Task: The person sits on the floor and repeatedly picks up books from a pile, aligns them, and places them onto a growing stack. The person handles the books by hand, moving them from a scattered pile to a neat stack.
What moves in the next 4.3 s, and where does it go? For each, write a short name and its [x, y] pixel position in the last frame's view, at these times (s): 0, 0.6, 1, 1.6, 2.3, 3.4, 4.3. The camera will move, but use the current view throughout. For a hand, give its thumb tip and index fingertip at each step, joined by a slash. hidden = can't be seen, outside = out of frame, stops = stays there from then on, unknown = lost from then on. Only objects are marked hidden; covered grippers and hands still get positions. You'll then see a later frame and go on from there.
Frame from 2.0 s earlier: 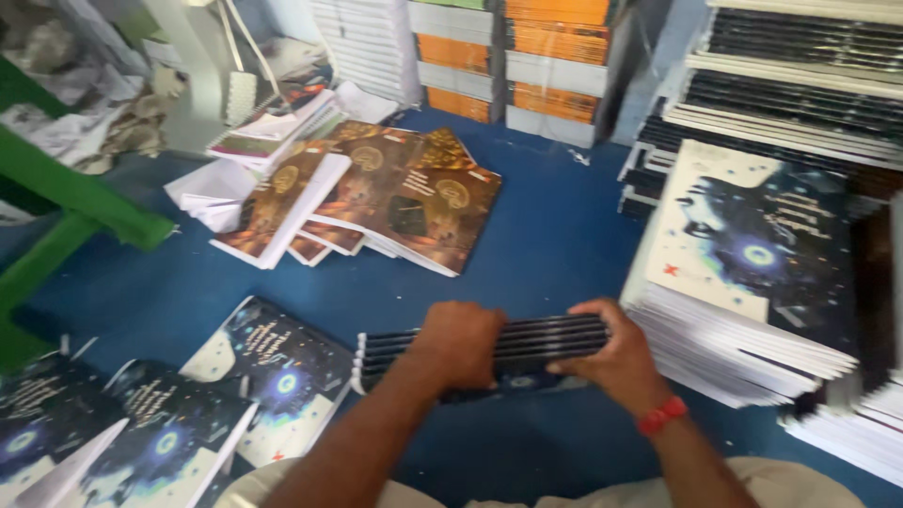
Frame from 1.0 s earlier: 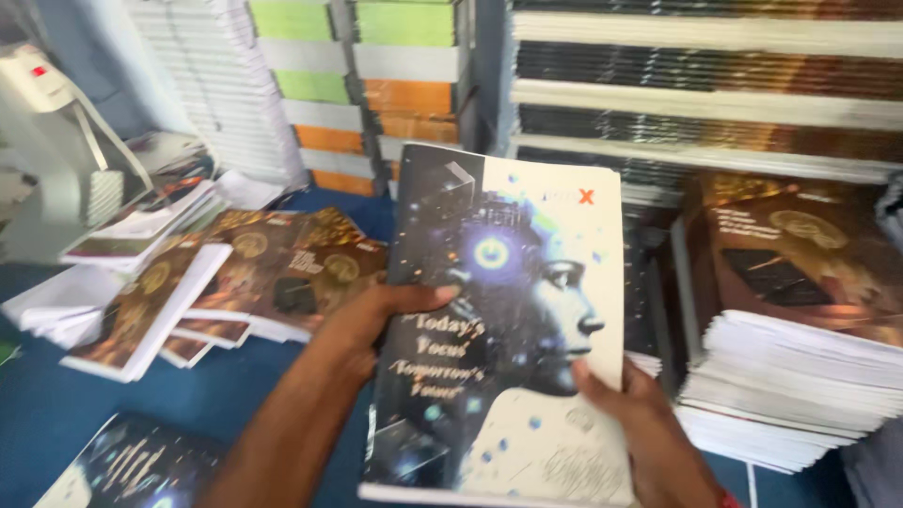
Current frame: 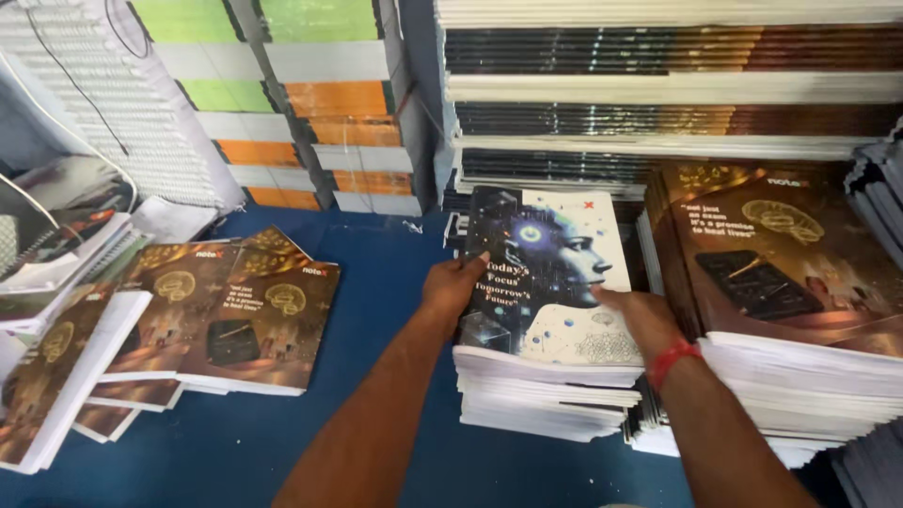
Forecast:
bundle of blue face-cover notebooks: [547, 279] [545, 278] [549, 278] [524, 264] stops
blue face-cover notebook: outside outside outside outside outside outside [348, 446]
left hand: [489, 250]/[493, 259] [491, 248]/[496, 271] [489, 246]/[504, 270] [319, 444]/[305, 422] outside outside [310, 461]/[301, 457]
right hand: [592, 290]/[589, 299] [609, 288]/[579, 309] [604, 287]/[600, 302] [445, 432]/[442, 399] [421, 503]/[406, 466] [440, 507]/[429, 476] [405, 468]/[414, 445]

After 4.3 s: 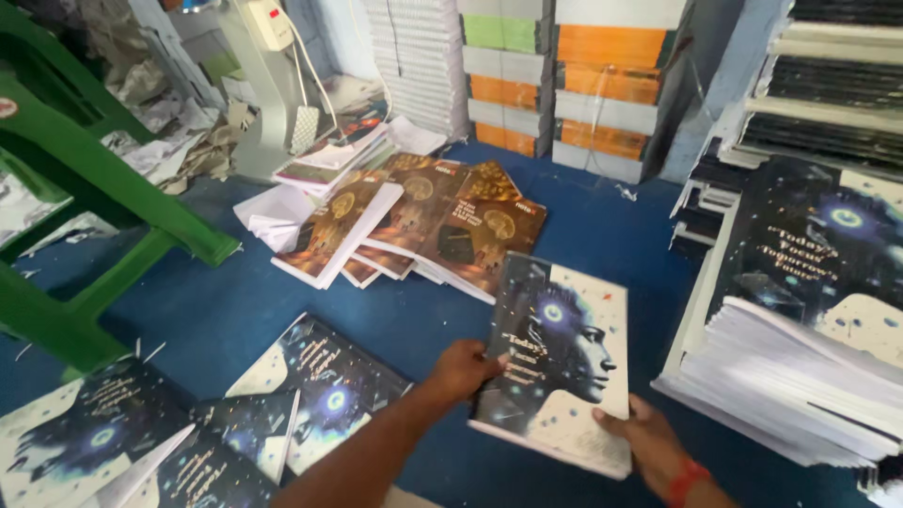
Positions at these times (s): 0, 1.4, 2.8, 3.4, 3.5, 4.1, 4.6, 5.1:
blue face-cover notebook: [557, 364] [561, 390] hidden hidden hidden hidden hidden hidden
blue face-cover notebook: [320, 388] [340, 349] [553, 385] [548, 384] [548, 384] [523, 435] [523, 435] hidden
blue face-cover notebook: [247, 428] [247, 428] [253, 431] [248, 427] [241, 420] [322, 325] [530, 334] [581, 332]
left hand: [509, 366]/[497, 361] [373, 346]/[383, 307] [304, 465]/[284, 406] [290, 437]/[300, 395] [292, 424]/[284, 417] [292, 294]/[303, 248] [475, 331]/[500, 275] [471, 270]/[455, 239]
right hand: [590, 408]/[591, 395] [601, 440]/[626, 419] [606, 414]/[618, 401] [603, 420]/[618, 401] [601, 421]/[613, 404] [580, 398]/[593, 366] [592, 346]/[582, 305] [613, 370]/[628, 350]

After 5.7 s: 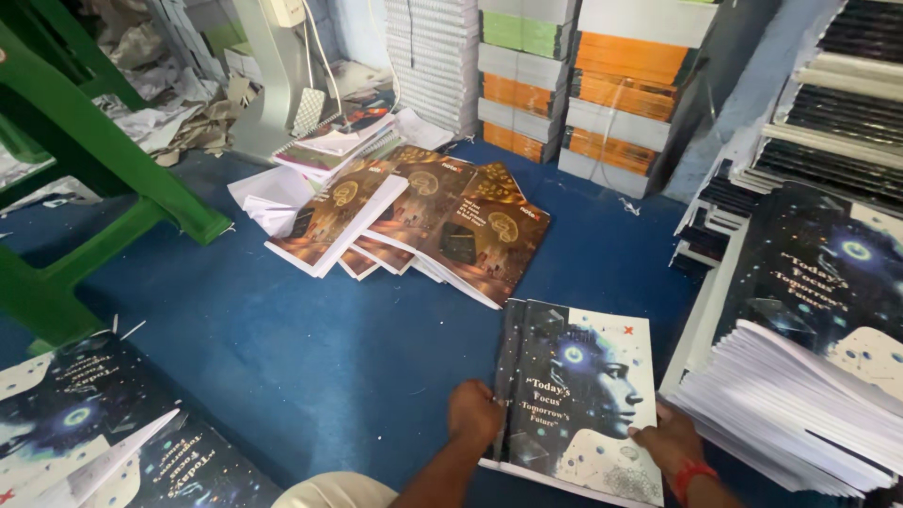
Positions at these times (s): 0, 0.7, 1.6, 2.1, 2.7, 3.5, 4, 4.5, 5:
blue face-cover notebook: [581, 402] [567, 389] [577, 395] [573, 399] hidden hidden hidden hidden hidden
blue face-cover notebook: [190, 468] [190, 468] [196, 490] [322, 333] [596, 359] [586, 396] stops
blue face-cover notebook: hidden hidden hidden [201, 506] [181, 500] [166, 495] [168, 495] [177, 453] [293, 358]
left hand: [501, 396]/[491, 396] [499, 376]/[495, 366] outside/[254, 433] [323, 303]/[320, 266] [511, 287]/[510, 288] [200, 475]/[175, 469] [204, 491]/[201, 491] [207, 452]/[213, 438] [263, 333]/[268, 324]
right hand: [624, 427]/[632, 397] [620, 400]/[650, 381] [608, 437]/[633, 434] [612, 403]/[643, 380] [614, 406]/[620, 375] [630, 435]/[650, 440] [626, 434]/[659, 423] [631, 426]/[660, 402] [626, 421]/[656, 393]

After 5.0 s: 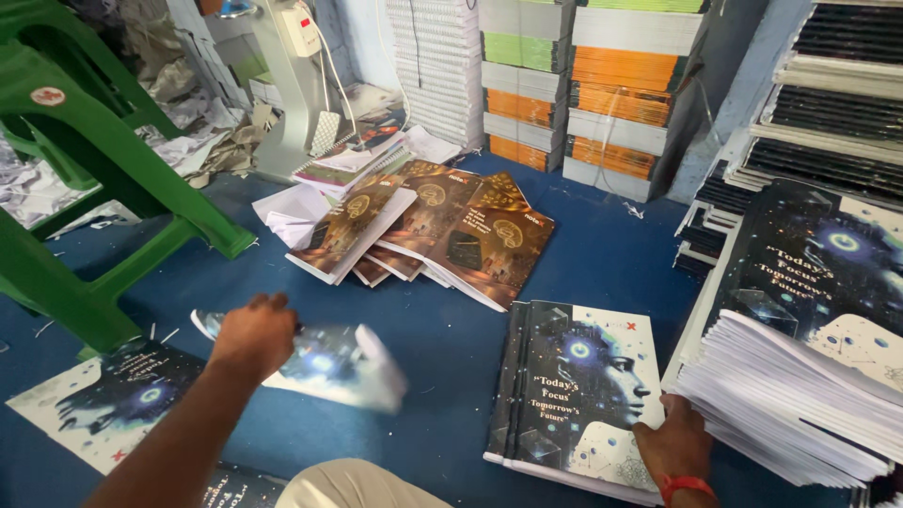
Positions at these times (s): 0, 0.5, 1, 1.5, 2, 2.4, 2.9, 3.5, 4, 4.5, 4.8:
blue face-cover notebook: hidden hidden hidden hidden [526, 385] [533, 374] [574, 372] [585, 371] [601, 380] stops
blue face-cover notebook: hidden hidden hidden hidden [538, 388] [543, 374] [588, 374] [598, 373] [624, 373] stops
blue face-cover notebook: hidden hidden hidden hidden [549, 389] [554, 373] [604, 375] [610, 373] [636, 371] stops
blue face-cover notebook: [586, 395] [584, 398] [577, 395] [570, 393] [563, 391] [565, 373] [619, 376] [623, 375] [648, 369] stops
blue face-cover notebook: [310, 360] [366, 310] [581, 400] [603, 408] [617, 394] [581, 381] [639, 379] [638, 375] [660, 367] stops
blue face-cover notebook: [237, 491] [237, 491] [237, 491] [237, 491] [237, 491] hidden hidden hidden hidden hidden [192, 466]
left hand: [282, 336]/[287, 328] [331, 274]/[328, 269] [501, 345]/[504, 358] [528, 377]/[497, 382] [534, 367]/[522, 378] [548, 380]/[531, 392] [603, 387]/[568, 368] [573, 372]/[578, 370] [471, 390]/[489, 366] [272, 475]/[280, 437] [259, 470]/[275, 431]
right hand: [634, 420]/[664, 391] [631, 405]/[651, 378] [638, 401]/[631, 377] [662, 410]/[674, 411] [636, 414]/[651, 418] [592, 423]/[604, 409] [625, 386]/[632, 363] [590, 395]/[620, 347] [607, 386]/[628, 329] stops

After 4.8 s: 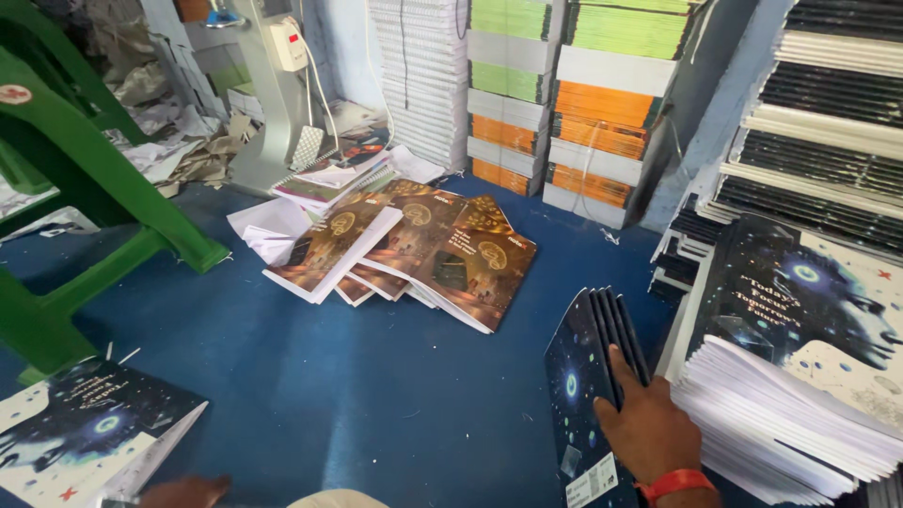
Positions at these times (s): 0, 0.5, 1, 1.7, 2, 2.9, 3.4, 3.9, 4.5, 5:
blue face-cover notebook: [583, 398] [581, 400] [583, 400] [586, 403] [564, 400] [555, 386] [533, 441] [539, 416] [548, 403] [561, 400]
blue face-cover notebook: [614, 392] [610, 392] [608, 391] [597, 405] [573, 402] [563, 389] [532, 450] [538, 424] [547, 414] [560, 410]
blue face-cover notebook: [625, 389] [622, 389] [620, 389] [608, 408] [582, 404] [571, 393] [531, 460] [538, 432] [546, 426] [559, 421]
blue face-cover notebook: [636, 387] [633, 386] [631, 389] [618, 410] [590, 406] [578, 397] [531, 470] [537, 439] [545, 436] [558, 431]
blue face-cover notebook: [646, 384] [643, 384] [641, 388] [628, 412] [600, 408] [587, 406] [529, 490] [535, 470] [545, 471] [554, 470]
blue face-cover notebook: [155, 501] [314, 413] [500, 381] [591, 391] [591, 393] [571, 372] [558, 428] [562, 419] [567, 398] [583, 394]
left hand: [226, 503]/[244, 460] [315, 384]/[318, 362] [491, 337]/[481, 331] [577, 376]/[546, 383] [583, 366]/[539, 362] [589, 395]/[547, 356] [553, 495]/[552, 430] [474, 450]/[470, 402] [479, 454]/[468, 375] [483, 448]/[468, 375]
right hand: [597, 404]/[616, 349] [594, 404]/[615, 348] [594, 405]/[614, 350] [603, 396]/[632, 364] [594, 396]/[607, 376] [581, 431]/[570, 406] [590, 489]/[577, 414] [595, 476]/[591, 408] [620, 487]/[626, 388] [618, 463]/[648, 381]

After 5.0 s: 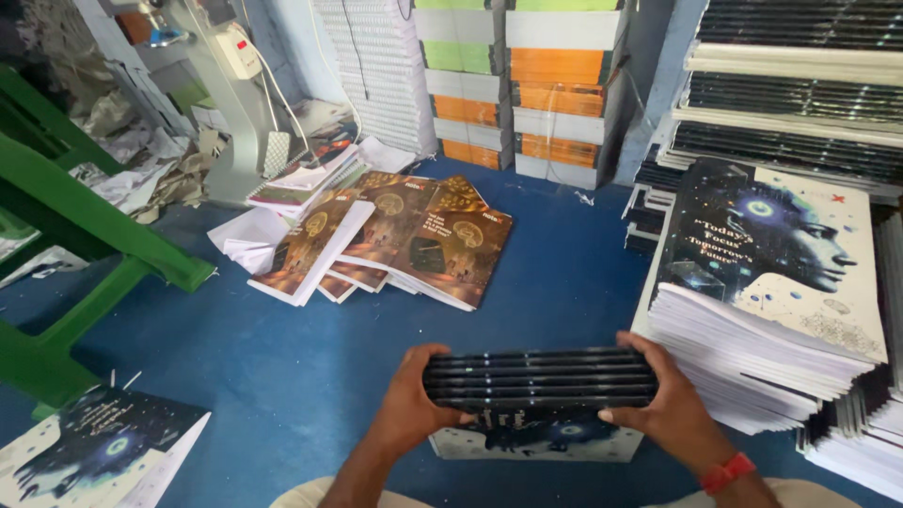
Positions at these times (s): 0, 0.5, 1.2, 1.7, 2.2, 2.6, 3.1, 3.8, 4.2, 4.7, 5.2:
blue face-cover notebook: [539, 363] [530, 370] [545, 381] hidden hidden hidden hidden hidden hidden hidden hidden
blue face-cover notebook: [539, 429] [531, 427] [538, 425] [612, 335] [836, 260] [844, 205] [755, 259] [754, 252] [755, 258] [758, 254] [769, 244]
blue face-cover notebook: [539, 354] [530, 363] [545, 374] hidden hidden hidden hidden hidden hidden hidden hidden
left hand: [469, 418]/[448, 352] [468, 414]/[455, 358] [471, 412]/[462, 353] [517, 313]/[489, 264] [734, 259]/[701, 244] [761, 185]/[725, 198] [705, 231]/[671, 250] [727, 233]/[702, 246] [719, 244]/[693, 248] [717, 245]/[656, 201] [698, 287]/[691, 247]
right hand: [599, 414]/[622, 333] [614, 416]/[613, 357] [543, 422]/[539, 355] [661, 368]/[692, 343] outside/[894, 290] outside [837, 259]/[814, 284] [836, 249]/[817, 281] [829, 255]/[835, 275] [810, 259]/[845, 262] [814, 265]/[822, 236]

